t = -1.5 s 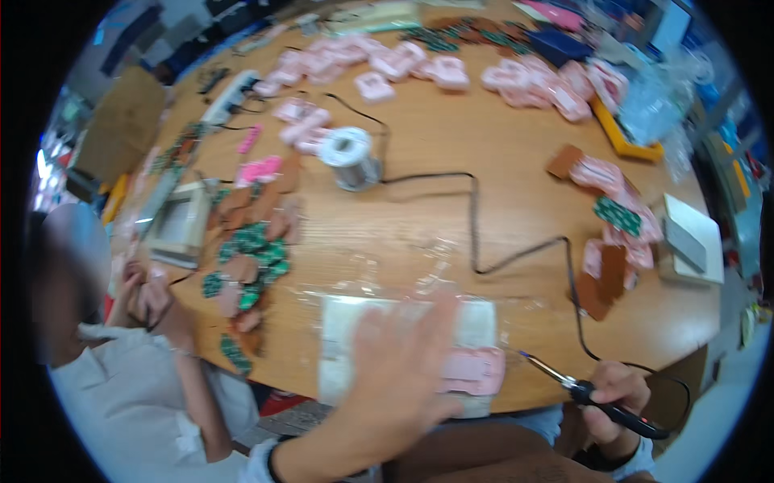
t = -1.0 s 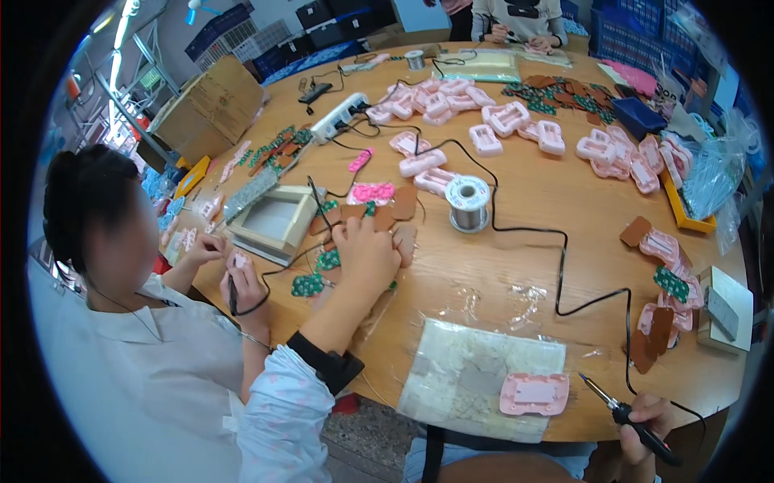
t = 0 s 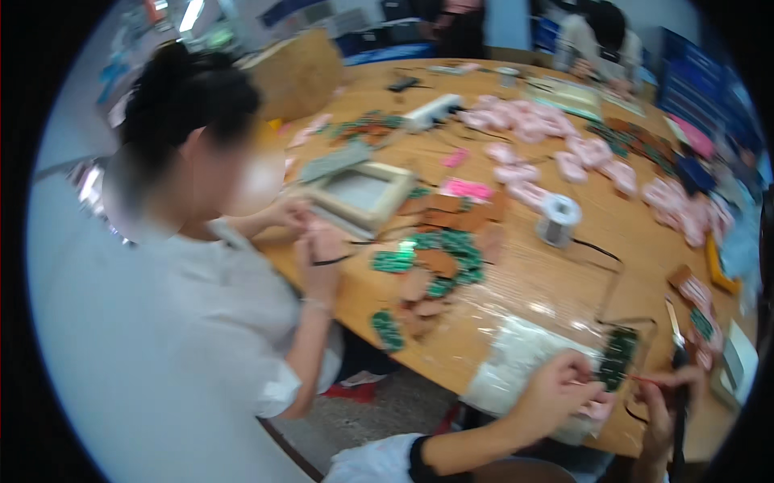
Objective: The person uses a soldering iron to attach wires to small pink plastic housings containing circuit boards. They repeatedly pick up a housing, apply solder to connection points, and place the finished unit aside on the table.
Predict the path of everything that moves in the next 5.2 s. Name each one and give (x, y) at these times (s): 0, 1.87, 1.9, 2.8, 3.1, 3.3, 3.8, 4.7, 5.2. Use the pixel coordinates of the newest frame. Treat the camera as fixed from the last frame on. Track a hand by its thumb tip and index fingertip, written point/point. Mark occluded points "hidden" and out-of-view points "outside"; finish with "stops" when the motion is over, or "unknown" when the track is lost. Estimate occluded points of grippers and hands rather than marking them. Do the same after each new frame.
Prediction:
black soldering iron: (678, 368) (663, 429) (659, 434) (639, 445) (637, 444) (637, 442) (634, 439) (647, 439) (643, 444)
pink plastic housing: (593, 411) (595, 397) (593, 398) (589, 399) (588, 399) (583, 401) (586, 403) (580, 404) (576, 402)
green and brown circuit board: (617, 357) (542, 368) (538, 370) (536, 370) (536, 369) (532, 369) stops
left hand: (595, 389)/(590, 373) (580, 404)/(585, 399) (582, 404)/(587, 400) (584, 407)/(585, 403) (584, 407)/(584, 404) (579, 412)/(581, 406) (584, 402)/(584, 400) (580, 404)/(582, 401) (577, 404)/(578, 403)
right hand: (645, 386)/(663, 378) (643, 442)/(675, 418) (640, 446)/(670, 425) (624, 455)/(642, 442) (623, 455)/(640, 442) (624, 453)/(641, 440) (620, 449)/(637, 439) (633, 449)/(651, 438) (629, 454)/(647, 443)

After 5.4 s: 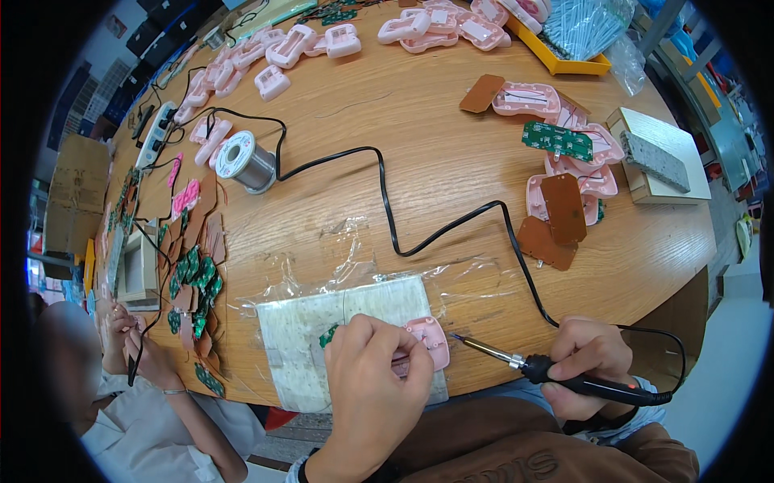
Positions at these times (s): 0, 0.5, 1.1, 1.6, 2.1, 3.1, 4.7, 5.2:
black soldering iron: (553, 373) (545, 369) (552, 359) (564, 335) (521, 261) (484, 331) (497, 398) (509, 390)
pink plastic housing: (423, 344) (370, 293) (541, 116) stops
green and brown circuit board: (329, 336) (310, 332) (496, 125) stops
pink plastic housing: (272, 82) (272, 82) (296, 68) (324, 54) (405, 360) (404, 353) (386, 354) (386, 355)
left hand: (417, 353)/(409, 356) (372, 335)/(354, 272) (293, 85)/(291, 86) (296, 62)/(307, 70) (354, 311)/(408, 315) (403, 388)/(398, 384) (391, 374)/(382, 373) (372, 368)/(364, 366)
right hand: (538, 390)/(557, 374) (534, 383)/(549, 371) (538, 376)/(553, 355) (547, 349)/(564, 337) (465, 365)/(485, 313) (457, 366)/(441, 336) (492, 416)/(494, 404) (503, 408)/(508, 398)

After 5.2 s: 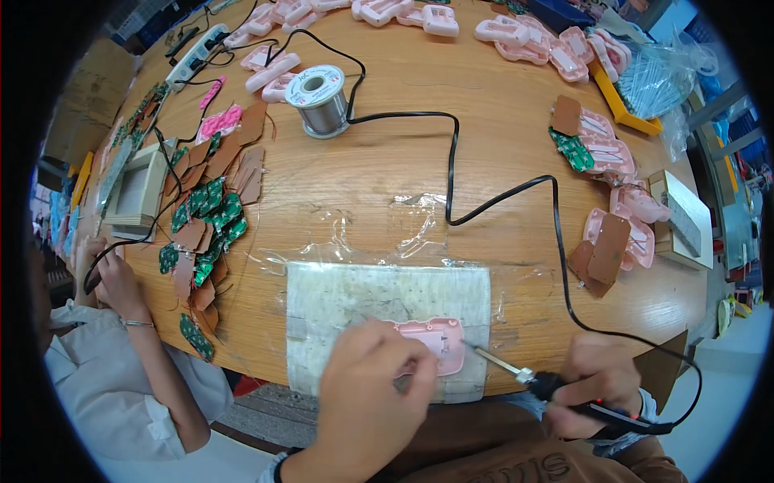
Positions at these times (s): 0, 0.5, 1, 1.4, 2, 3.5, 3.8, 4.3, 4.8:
black soldering iron: (558, 391) (590, 363) (586, 358) (594, 289) (567, 336) (577, 387) (550, 400) (541, 398) (553, 393)
left hand: (423, 357)/(416, 354) (331, 196)/(325, 174) (193, 169)/(187, 170) (281, 282)/(301, 285) (474, 397)/(478, 373) (433, 359)/(425, 353) (427, 366)/(422, 362) stops
right hand: (545, 409)/(561, 398) (575, 379)/(599, 361) (573, 378)/(597, 355) (542, 375)/(564, 307) (507, 382)/(566, 361) (556, 404)/(595, 377) (530, 415)/(556, 397) (525, 414)/(542, 403) (531, 411)/(550, 397)

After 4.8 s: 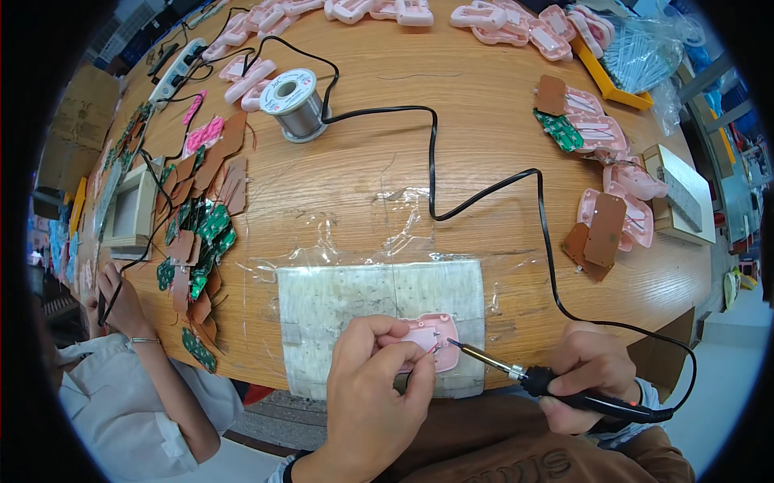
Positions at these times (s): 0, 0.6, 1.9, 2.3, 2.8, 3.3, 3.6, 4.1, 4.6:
black soldering iron: (553, 385) (555, 381) (538, 380) (545, 376) (565, 373) (574, 369) (571, 368) (545, 384) (570, 370)
left hand: (427, 362)/(419, 359) (425, 363)/(420, 360) (423, 352)/(417, 358) (424, 351)/(418, 356) (422, 350)/(413, 356) (426, 362)/(427, 343) (426, 356)/(425, 346) (426, 358)/(420, 353) (428, 358)/(421, 356)
right hand: (532, 404)/(550, 390) (537, 397)/(557, 382) (525, 394)/(538, 386) (532, 392)/(546, 384) (548, 390)/(568, 378) (555, 386)/(580, 372) (553, 384)/(578, 369) (532, 401)/(547, 391) (551, 389)/(572, 376)

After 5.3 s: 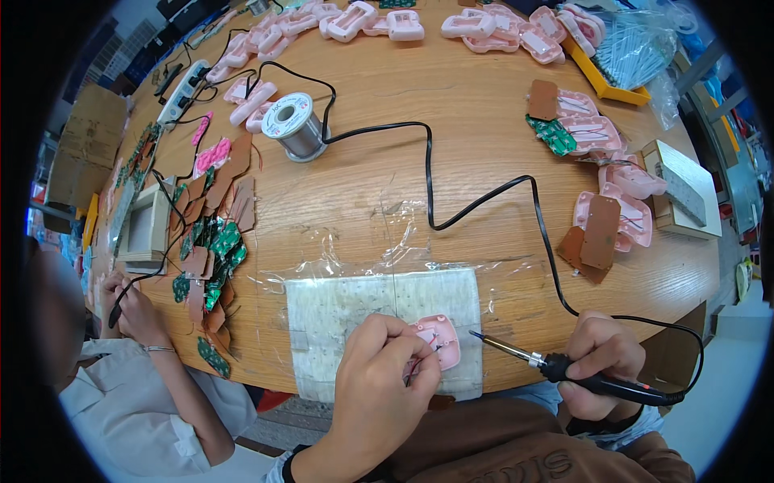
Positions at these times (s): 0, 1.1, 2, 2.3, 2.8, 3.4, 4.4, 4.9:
black soldering iron: (570, 371) (580, 367) (605, 320) (617, 267) (605, 262) (529, 307) (568, 372) (547, 374)
pink plastic housing: (433, 342) (619, 96) (590, 139) stops
green and brown circuit board: (441, 402) (628, 179) (593, 193) stops
pink plastic housing: (405, 25) (405, 25) (382, 62) (463, 341) (517, 314) (435, 373) (432, 339) (434, 338)
left hand: (429, 363)/(421, 361) (693, 149)/(604, 61) (380, 28)/(393, 38) (485, 283)/(471, 255) (380, 227)/(349, 221) (440, 367)/(437, 351) (433, 364)/(427, 363) (433, 364)/(427, 361)
right hand: (553, 389)/(576, 372) (569, 378)/(585, 369) (595, 340)/(610, 312) (566, 337)/(582, 278) (546, 308)/(576, 272) (476, 364)/(505, 347) (556, 388)/(574, 363) (538, 392)/(552, 376)

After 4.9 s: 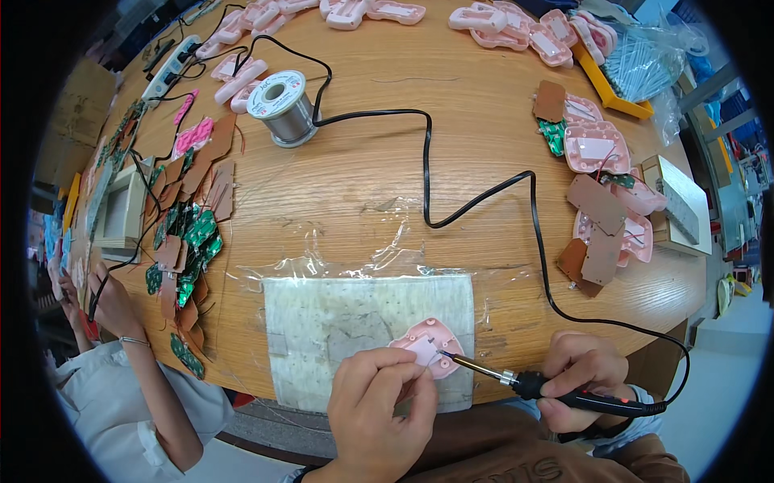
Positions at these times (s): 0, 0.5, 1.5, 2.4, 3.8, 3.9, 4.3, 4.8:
black soldering iron: (543, 389) (555, 376) (586, 364) (588, 342) (573, 317) (571, 315) (548, 320) (542, 322)
pink plastic housing: (427, 349) (427, 349) (407, 367) stops
green and brown circuit board: (186, 355) (186, 355) (186, 355) (187, 345) (459, 368) (459, 368) (453, 391) (467, 392)
left hand: (423, 376)/(417, 373) (419, 369)/(413, 366) (369, 295)/(322, 237) (204, 367)/(188, 359) (438, 417)/(385, 333) (437, 402)/(404, 350) (457, 442)/(444, 366) (445, 416)/(474, 399)
right hand: (532, 406)/(548, 391) (542, 395)/(561, 379) (578, 380)/(597, 362) (589, 353)/(603, 331) (495, 379)/(550, 339) (493, 379)/(546, 338) (487, 382)/(522, 339) (487, 385)/(522, 336)

